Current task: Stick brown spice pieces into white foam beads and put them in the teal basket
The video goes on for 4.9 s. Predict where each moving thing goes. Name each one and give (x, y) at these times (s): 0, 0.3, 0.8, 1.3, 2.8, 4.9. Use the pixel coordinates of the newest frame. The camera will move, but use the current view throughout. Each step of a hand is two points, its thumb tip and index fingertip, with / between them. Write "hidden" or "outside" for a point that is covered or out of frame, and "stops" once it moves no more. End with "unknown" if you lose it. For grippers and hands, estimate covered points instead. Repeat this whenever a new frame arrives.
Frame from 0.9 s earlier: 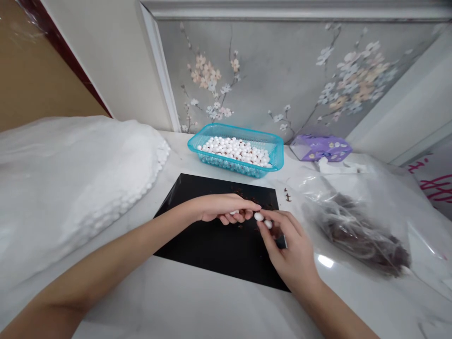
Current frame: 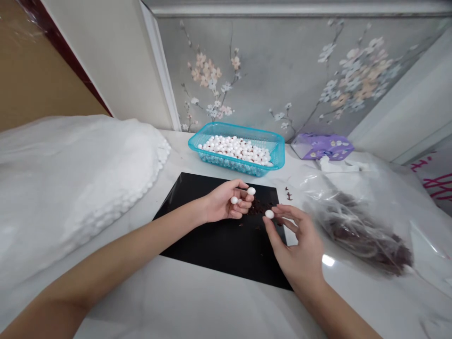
white foam bead: (251, 191) (250, 198) (254, 219) (252, 211) hidden hidden
white foam bead: (269, 215) (270, 216) (260, 218) (256, 208) hidden hidden
white foam bead: (234, 200) (233, 210) (239, 224) (239, 219) hidden hidden
white foam bead: hidden (241, 208) (247, 222) (246, 217) hidden hidden
left hand: (249, 190)/(245, 199) (246, 199)/(254, 207) (267, 203)/(260, 225) (262, 206)/(258, 215) (2, 193)/(5, 185) (30, 218)/(39, 215)
right hand: (269, 220)/(278, 208) (271, 221)/(275, 210) (263, 226)/(262, 211) (265, 227)/(265, 206) (258, 236)/(254, 230) (256, 230)/(249, 223)

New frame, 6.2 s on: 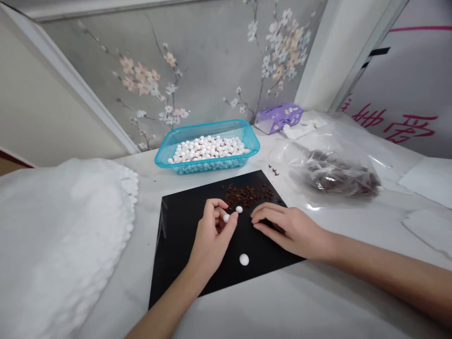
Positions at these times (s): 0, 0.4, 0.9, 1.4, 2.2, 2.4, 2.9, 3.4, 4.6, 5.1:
white foam bead: (227, 218) (255, 250) (273, 250) (299, 305) (254, 246) (247, 235) (246, 226) (248, 229) hidden hidden
white foam bead: (244, 259) (241, 275) (256, 326) (148, 329) (148, 329) (148, 329) (148, 329) (148, 329) (148, 329) hidden
left hand: (235, 215)/(227, 211) (264, 254)/(255, 249) (276, 256)/(277, 250) (300, 309)/(295, 304) (257, 251)/(262, 247) (251, 238)/(254, 235) (249, 233)/(246, 227) (250, 235)/(247, 234) (257, 238)/(254, 232) unknown
right hand: (261, 225)/(254, 228) (260, 220)/(260, 222) (263, 212)/(258, 209) (261, 219)/(261, 220) (263, 223)/(258, 228) (262, 219)/(255, 223) (257, 228)/(263, 220) (256, 231)/(264, 226) (229, 240)/(239, 236) unknown

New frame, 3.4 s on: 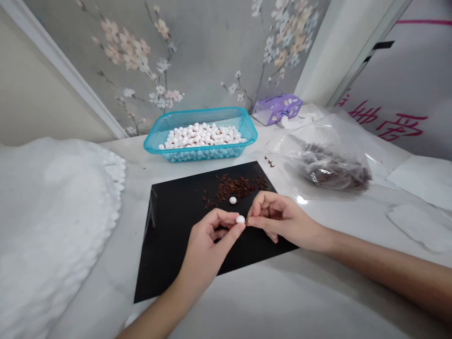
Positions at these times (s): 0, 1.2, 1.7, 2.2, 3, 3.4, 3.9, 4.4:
white foam bead: (240, 219) hidden hidden (262, 264) (246, 238) (244, 238) (244, 230) (235, 217)
white foam bead: (131, 320) (131, 320) hidden hidden (248, 207) stops
right hand: (248, 221)/(257, 217) (220, 230)/(231, 226) unknown

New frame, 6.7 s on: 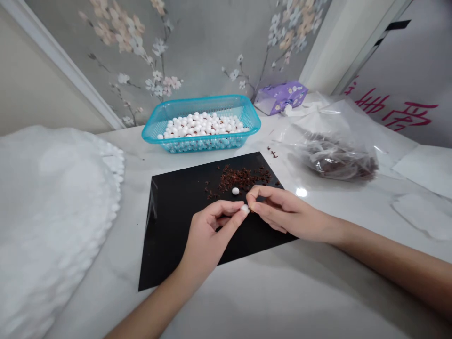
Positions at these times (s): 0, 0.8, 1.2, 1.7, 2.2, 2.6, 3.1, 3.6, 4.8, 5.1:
white foam bead: (245, 208) (243, 208) (245, 209) (247, 212) (248, 213) (239, 202) (229, 199) (231, 200) (244, 208) (244, 208)
white foam bead: (251, 193) (251, 193) (251, 193) (251, 193) (251, 193) (251, 193) (245, 214) (247, 208) (262, 195) (260, 196)
brown spice piece: (249, 207) hidden hidden hidden hidden hidden (227, 194) (229, 196) hidden hidden
left hand: (247, 214)/(247, 209) (243, 208)/(243, 208) (244, 210)/(245, 215) (247, 212)/(247, 216) (247, 214)/(248, 218) (238, 204)/(239, 205) (229, 199)/(225, 199) (231, 200)/(227, 200) (241, 210)/(246, 204) (242, 210)/(245, 203)
right hand: (251, 203)/(254, 211) (253, 211)/(253, 201) (252, 217)/(250, 207) (253, 216)/(249, 213) (253, 216)/(249, 216) (248, 217)/(244, 201) (254, 217)/(242, 213) (253, 213)/(244, 210) (264, 201)/(258, 197) (263, 201)/(256, 197)

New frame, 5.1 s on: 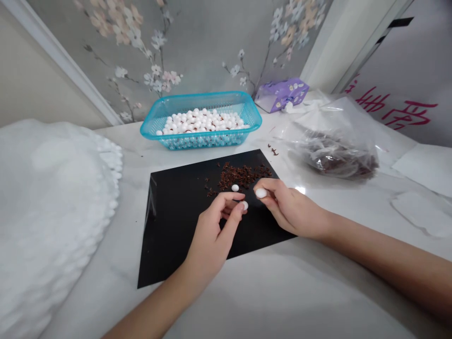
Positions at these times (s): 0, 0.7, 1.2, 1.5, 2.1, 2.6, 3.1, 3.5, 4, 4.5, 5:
white foam bead: (245, 205) (243, 204) (245, 205) (250, 129) hidden hidden hidden hidden hidden hidden hidden
white foam bead: (261, 193) (250, 202) (251, 202) (257, 126) hidden hidden hidden hidden hidden hidden hidden
white foam bead: (235, 187) (235, 187) (235, 187) (235, 187) (230, 194) (223, 208) (214, 198) (223, 201) (226, 205) (227, 208) (227, 209)
left hand: (242, 207)/(246, 200) (243, 207)/(244, 203) (241, 204)/(241, 200) (214, 192)/(218, 191) (203, 204)/(211, 196) (226, 208)/(231, 203) (217, 199)/(220, 197) (223, 203)/(228, 199) (226, 207)/(231, 203) (227, 211)/(232, 209) (228, 213)/(232, 210)
right hand: (264, 198)/(257, 193) (252, 208)/(246, 200) (254, 205)/(242, 198) (254, 133)/(247, 124) (239, 197)/(230, 190) (238, 210)/(226, 204) (244, 197)/(242, 199) (236, 203)/(239, 208) (237, 205)/(239, 209) (235, 208)/(239, 210) (235, 209)/(242, 211)

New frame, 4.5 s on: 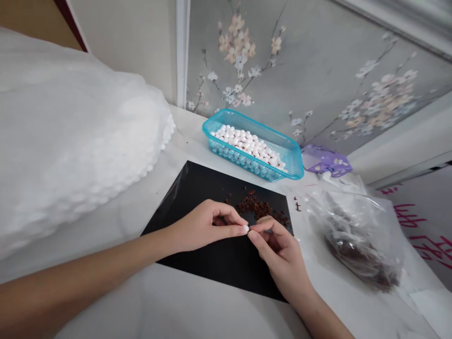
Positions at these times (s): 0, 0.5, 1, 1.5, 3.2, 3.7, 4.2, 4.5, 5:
large white plastic bag of foam beads: (76, 138) (76, 138) (76, 138) (76, 138) (49, 173) (51, 174) (16, 172) (47, 176) (59, 168)
white foam bead: hidden hidden hidden hidden hidden hidden (80, 128) (161, 152) (224, 207)
right hand: (253, 233)/(253, 236) (252, 234)/(255, 240) (257, 239)/(263, 236) (252, 243)/(254, 233) outside/(9, 135) (21, 147)/(38, 137) (54, 130)/(80, 133) (144, 153)/(150, 157) (205, 189)/(205, 169)

